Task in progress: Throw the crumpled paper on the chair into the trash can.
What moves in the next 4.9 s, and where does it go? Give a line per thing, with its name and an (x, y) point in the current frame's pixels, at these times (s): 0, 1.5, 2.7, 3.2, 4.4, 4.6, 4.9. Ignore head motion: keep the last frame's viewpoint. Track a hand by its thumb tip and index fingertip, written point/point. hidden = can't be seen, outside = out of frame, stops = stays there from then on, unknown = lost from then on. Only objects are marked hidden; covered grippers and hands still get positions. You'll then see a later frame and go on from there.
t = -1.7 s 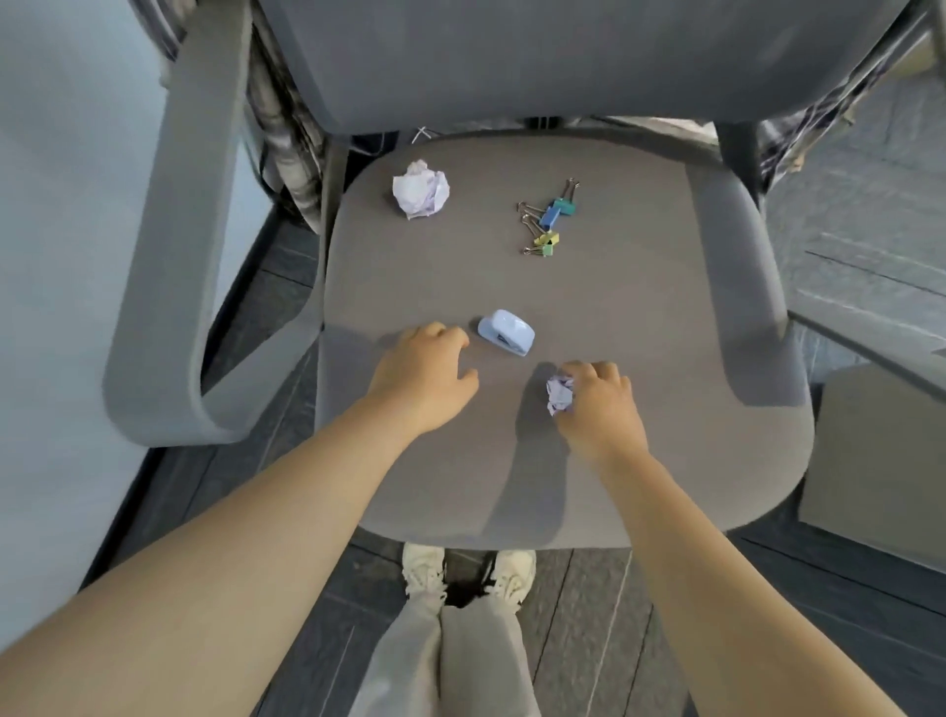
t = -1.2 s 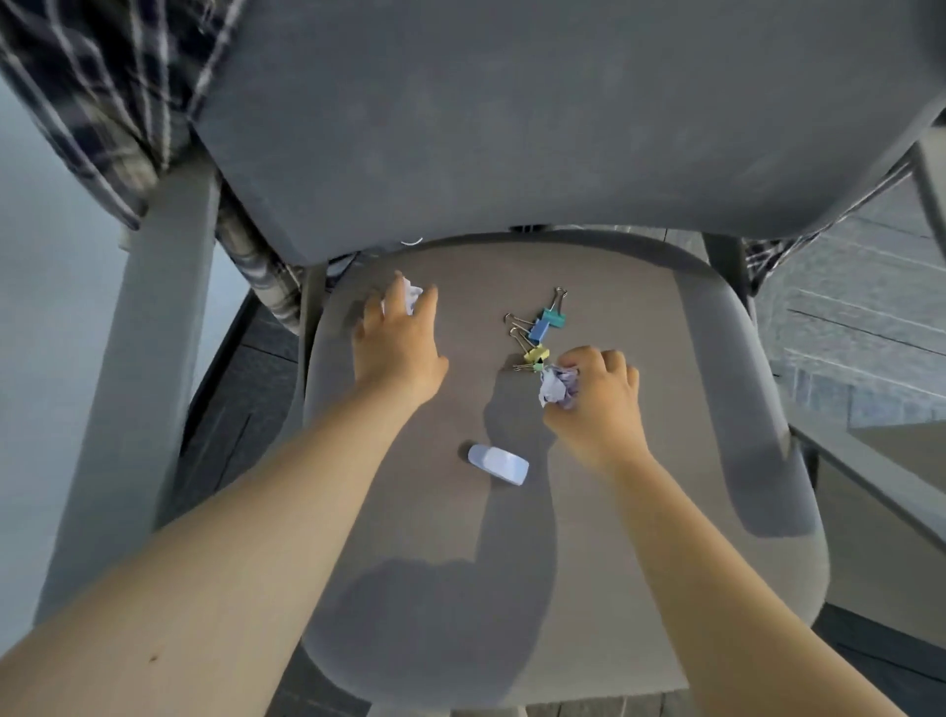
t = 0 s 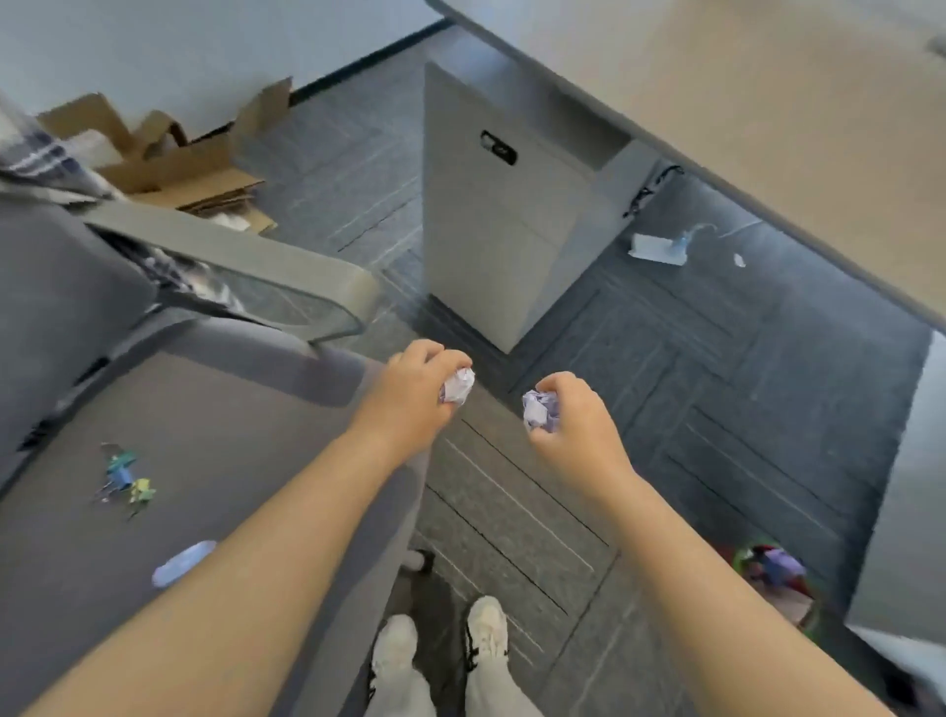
crumpled paper ball: (540, 411) outside hidden hidden hidden hidden hidden
left hand: (453, 395)/(466, 358) (921, 622)/(919, 603) outside outside outside outside outside
right hand: (533, 408)/(534, 388) outside outside outside outside outside outside

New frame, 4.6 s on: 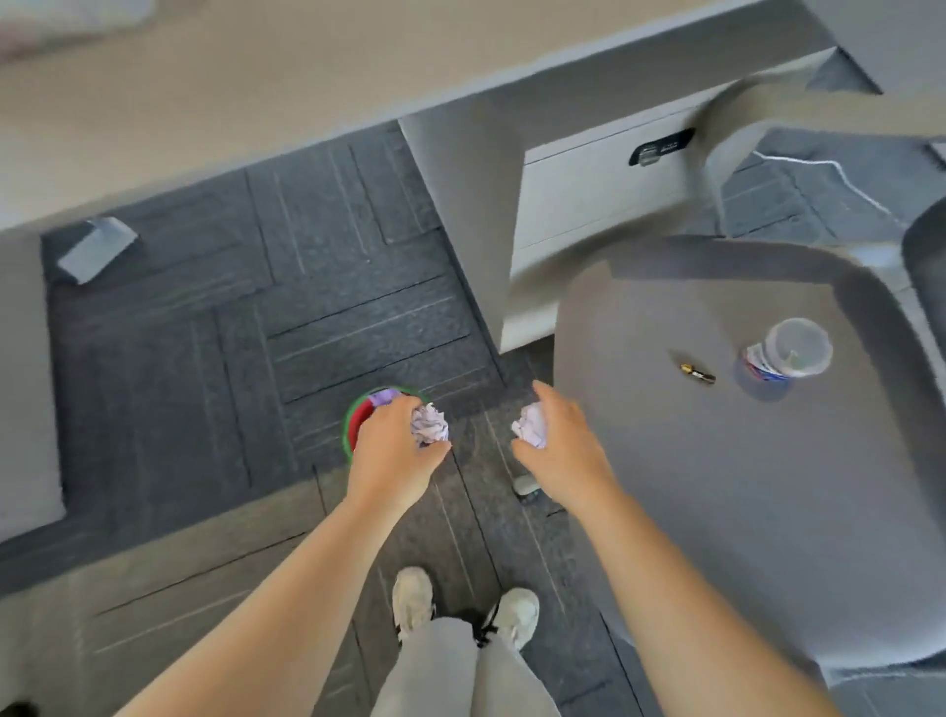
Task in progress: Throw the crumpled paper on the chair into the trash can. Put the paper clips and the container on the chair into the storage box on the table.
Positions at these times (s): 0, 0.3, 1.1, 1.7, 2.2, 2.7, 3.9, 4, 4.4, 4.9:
crumpled paper ball: (429, 424) (354, 424) hidden hidden hidden hidden hidden hidden hidden hidden
crumpled paper ball: (529, 426) (444, 451) hidden hidden hidden hidden hidden hidden hidden hidden
small black and gold battery: (698, 374) (698, 374) (698, 374) (698, 374) (691, 384) (635, 284) outside outside outside hidden
clear plastic paper clip jar: (788, 352) (788, 352) (788, 352) (788, 352) (765, 348) (735, 269) outside outside outside outside
left hand: (442, 437)/(440, 420) (373, 439)/(342, 409) (409, 410)/(411, 386) (669, 386)/(659, 358) (682, 377)/(672, 364) (633, 279)/(615, 283) outside outside outside outside
right hand: (516, 438)/(528, 386) (424, 472)/(428, 445) (514, 427)/(529, 400) (794, 386)/(829, 352) (749, 356)/(796, 315) (721, 286)/(755, 201) outside outside outside outside

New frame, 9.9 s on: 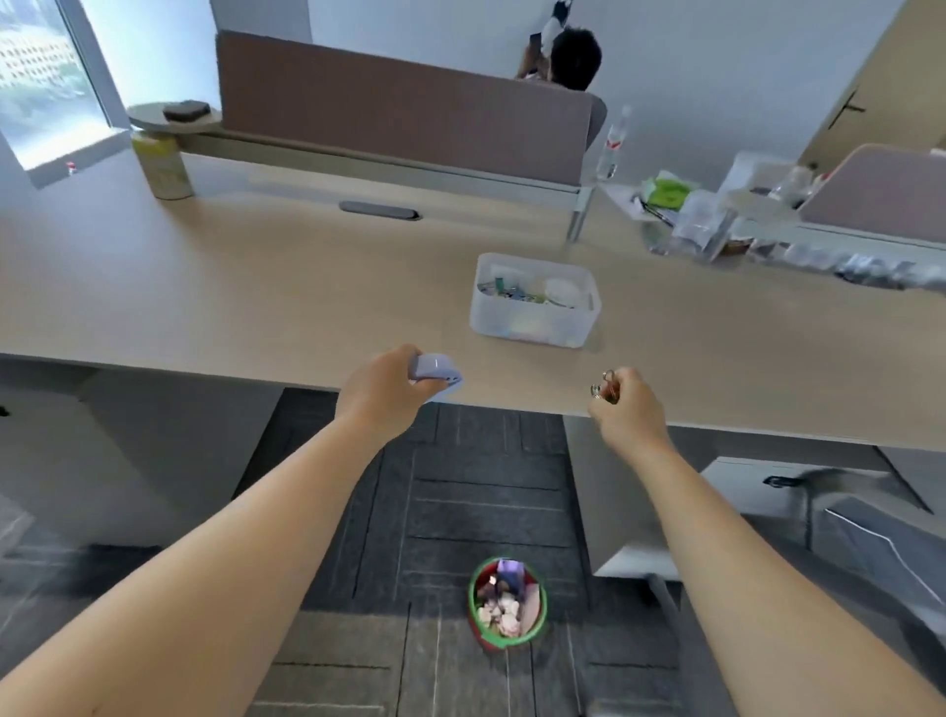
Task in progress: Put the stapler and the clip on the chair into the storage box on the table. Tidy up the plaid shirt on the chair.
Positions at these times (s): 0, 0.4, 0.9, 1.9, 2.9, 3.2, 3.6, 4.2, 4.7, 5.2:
small pale blue stapler: (435, 371) (508, 272) (510, 298) hidden hidden hidden hidden hidden hidden hidden
bunch of colored binder clips: (606, 387) (613, 313) (576, 279) (512, 294) (512, 294) hidden hidden hidden hidden hidden
left hand: (439, 368)/(418, 375) (505, 280)/(493, 281) (508, 287)/(505, 287) (462, 315)/(452, 311) (464, 288)/(463, 287) (442, 278)/(439, 277) (211, 375)/(198, 372) unknown
right hand: (598, 398)/(600, 391) (607, 320)/(610, 314) (571, 274)/(571, 268) (529, 307)/(523, 305) (534, 277)/(531, 274) (493, 277)/(487, 278) (296, 332)/(282, 332) unknown

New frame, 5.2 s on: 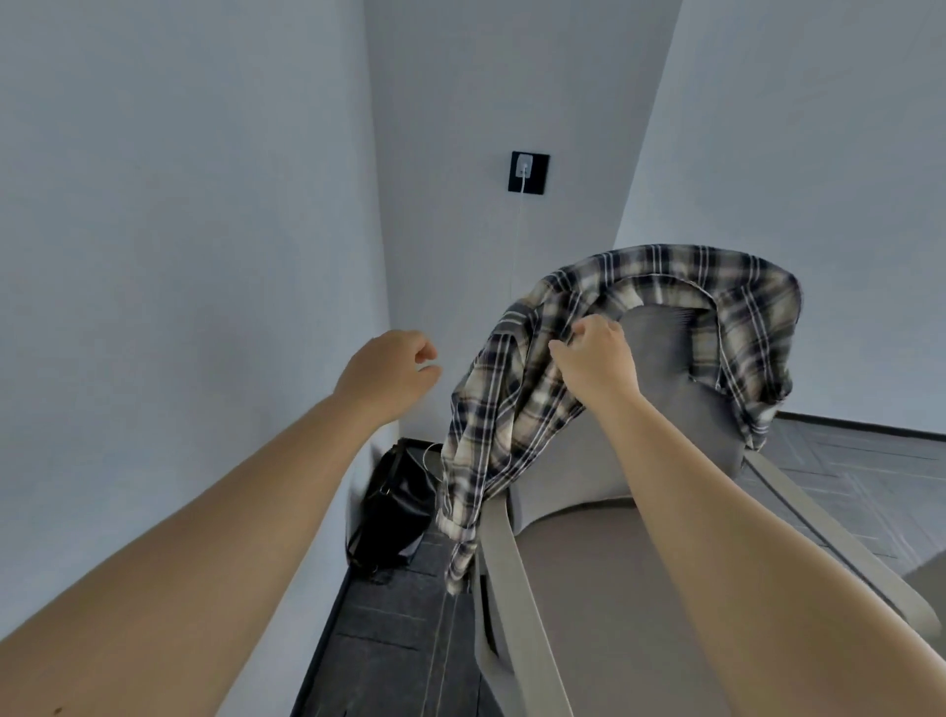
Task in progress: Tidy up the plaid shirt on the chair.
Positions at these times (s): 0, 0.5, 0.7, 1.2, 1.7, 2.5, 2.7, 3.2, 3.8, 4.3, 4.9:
gray office chair draped with a plaid shirt: (613, 488) (630, 471) (633, 482) (574, 506) (614, 583) (641, 639) (659, 678) outside outside outside outside
left hand: (434, 359)/(430, 349) (467, 278)/(467, 277) (480, 277)/(481, 277) (473, 330)/(473, 307) (556, 394)/(587, 313) (651, 581)/(635, 470) (698, 664)/(676, 525) outside outside unknown
right hand: (556, 339)/(572, 324) (553, 261)/(616, 267) (557, 277)/(616, 271) (516, 338)/(562, 312) (571, 434)/(610, 396) (686, 615)/(785, 658) (737, 711)/outside outside unknown

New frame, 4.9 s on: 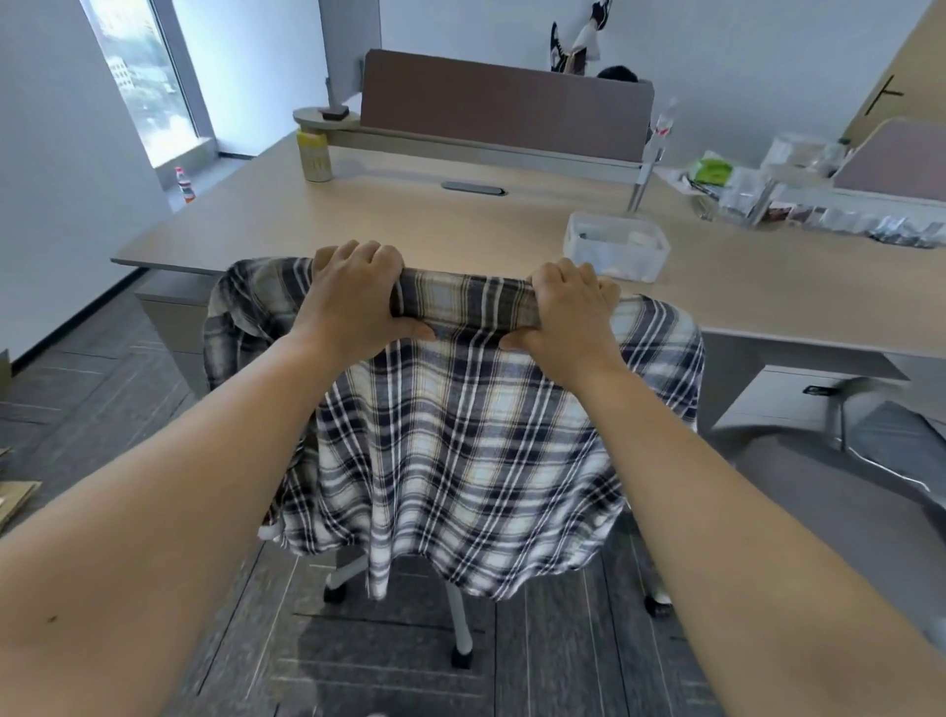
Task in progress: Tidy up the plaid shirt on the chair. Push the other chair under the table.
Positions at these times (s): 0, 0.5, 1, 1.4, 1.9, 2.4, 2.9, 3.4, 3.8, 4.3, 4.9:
gray office chair draped with a plaid shirt: (451, 421) (430, 347) (423, 319) (427, 321) (664, 451) stops
gray mesh-back office chair: (850, 510) (850, 510) (850, 510) (850, 510) (850, 510) (850, 510) (850, 510) outside outside outside outside
left hand: (432, 327)/(388, 277) (409, 246)/(383, 204) (394, 222)/(370, 179) (416, 231)/(400, 177) (759, 434)/(735, 409) outside outside outside outside outside outside
right hand: (492, 330)/(527, 288) (463, 245)/(485, 212) (452, 218)/(466, 188) (476, 236)/(494, 189) (888, 472)/(880, 466) outside outside outside outside outside outside

